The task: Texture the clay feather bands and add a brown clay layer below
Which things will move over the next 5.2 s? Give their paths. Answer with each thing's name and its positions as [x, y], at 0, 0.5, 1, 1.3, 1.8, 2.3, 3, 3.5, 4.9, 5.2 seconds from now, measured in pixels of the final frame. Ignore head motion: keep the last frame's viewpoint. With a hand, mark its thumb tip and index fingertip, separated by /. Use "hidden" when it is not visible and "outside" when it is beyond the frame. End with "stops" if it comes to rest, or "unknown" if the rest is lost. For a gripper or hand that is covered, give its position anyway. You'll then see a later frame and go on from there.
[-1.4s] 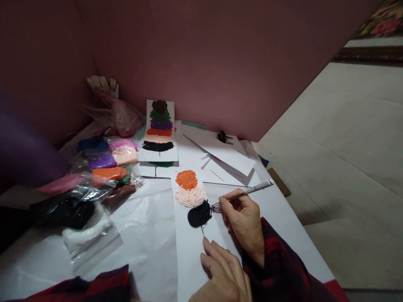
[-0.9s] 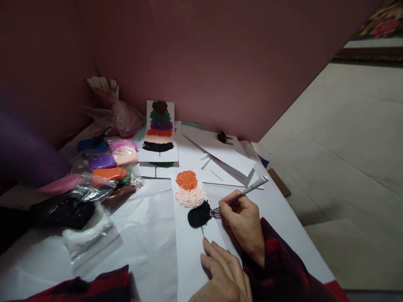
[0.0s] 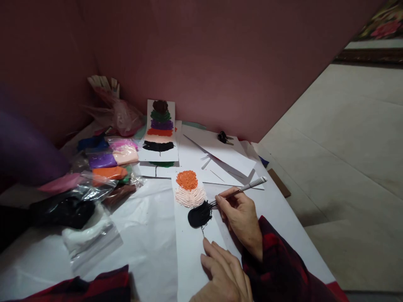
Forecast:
small fork with striped white handle: [238, 191] [250, 191] [245, 192] [241, 193] [243, 193] [240, 196] [227, 193] [227, 191] [229, 187] [229, 187]
left hand: [241, 267]/[227, 253] [241, 268]/[227, 254] [248, 273]/[228, 252] [248, 276]/[227, 253] [248, 275]/[227, 254] [247, 275]/[228, 254] [235, 274]/[223, 257] [232, 274]/[229, 252] [248, 277]/[227, 255] [250, 281]/[227, 254]
right hand: [216, 195]/[221, 200] [224, 189]/[227, 194] [221, 194]/[226, 199] [219, 196]/[223, 201] [220, 195]/[226, 201] [215, 198]/[218, 201] [204, 200]/[206, 204] [205, 199]/[205, 203] [211, 192]/[213, 196] [212, 191]/[214, 195]

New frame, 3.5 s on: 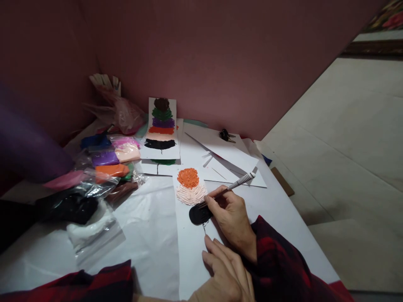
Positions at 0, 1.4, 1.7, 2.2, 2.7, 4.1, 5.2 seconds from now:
small fork with striped white handle: [229, 189] [230, 185] [231, 185] [234, 182] [245, 183] [292, 239] [174, 198]
left hand: [234, 270]/[231, 249] [250, 274]/[229, 252] [252, 278]/[228, 251] [250, 275]/[228, 251] [250, 274]/[228, 251] [274, 229]/[275, 238] [190, 202]/[186, 203]
right hand: [206, 196]/[207, 200] [212, 189]/[214, 194] [213, 189]/[216, 193] [215, 187]/[216, 191] [219, 182]/[221, 187] unknown

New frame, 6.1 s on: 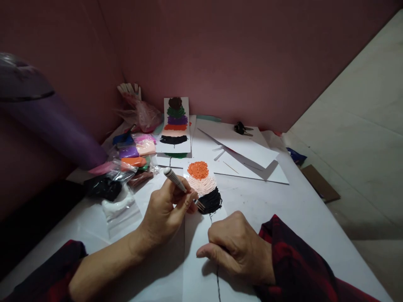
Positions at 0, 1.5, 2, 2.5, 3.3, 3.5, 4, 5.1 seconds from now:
small fork with striped white handle: [183, 188] [174, 182] [171, 181] [161, 176] [166, 177] [166, 177] [161, 175] [184, 182]
left hand: [195, 193]/[189, 192] [182, 186]/[181, 184] [181, 186]/[180, 183] [176, 177]/[169, 174] [178, 175]/[169, 173] [178, 174]/[168, 172] [176, 175]/[168, 173] [195, 184]/[189, 184]

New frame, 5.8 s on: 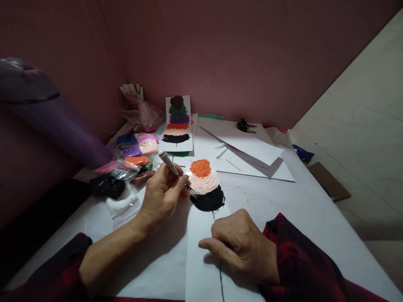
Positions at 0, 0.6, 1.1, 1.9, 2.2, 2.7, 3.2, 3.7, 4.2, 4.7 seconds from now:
small fork with striped white handle: [176, 174] [170, 169] [163, 169] [183, 179] [179, 175] [172, 171] [170, 171] [177, 177] [184, 178] [180, 175]
left hand: [190, 175]/[182, 176] [183, 170]/[175, 170] [179, 170]/[171, 171] [195, 180]/[189, 181] [192, 177]/[185, 178] [185, 173]/[178, 174] [182, 172]/[175, 172] [191, 178]/[184, 178] stops

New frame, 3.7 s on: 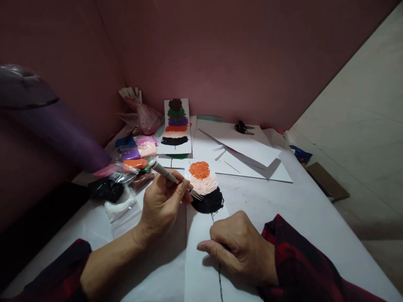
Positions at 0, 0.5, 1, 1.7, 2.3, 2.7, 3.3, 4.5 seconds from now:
small fork with striped white handle: [176, 180] [182, 181] [179, 178] [170, 173] [173, 178] [172, 175] [168, 174] [176, 185]
left hand: [190, 180]/[183, 181] [194, 182]/[188, 181] [192, 180]/[184, 181] [183, 175]/[175, 176] [187, 179]/[180, 179] [184, 176]/[177, 176] [182, 175]/[175, 176] [191, 186]/[183, 187]

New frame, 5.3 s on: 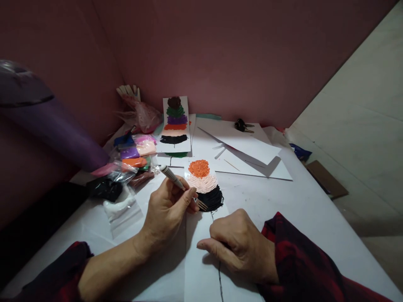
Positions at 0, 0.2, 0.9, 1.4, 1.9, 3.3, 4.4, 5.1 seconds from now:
small fork with striped white handle: [183, 187] [181, 187] [171, 180] [168, 178] [163, 177] [171, 179] [175, 185] [162, 202]
left hand: [195, 188]/[188, 189] [195, 188]/[187, 190] [185, 181]/[178, 185] [182, 179]/[175, 182] [178, 178]/[171, 178] [185, 182]/[179, 185] [181, 186]/[182, 189] [175, 191]/[181, 189]

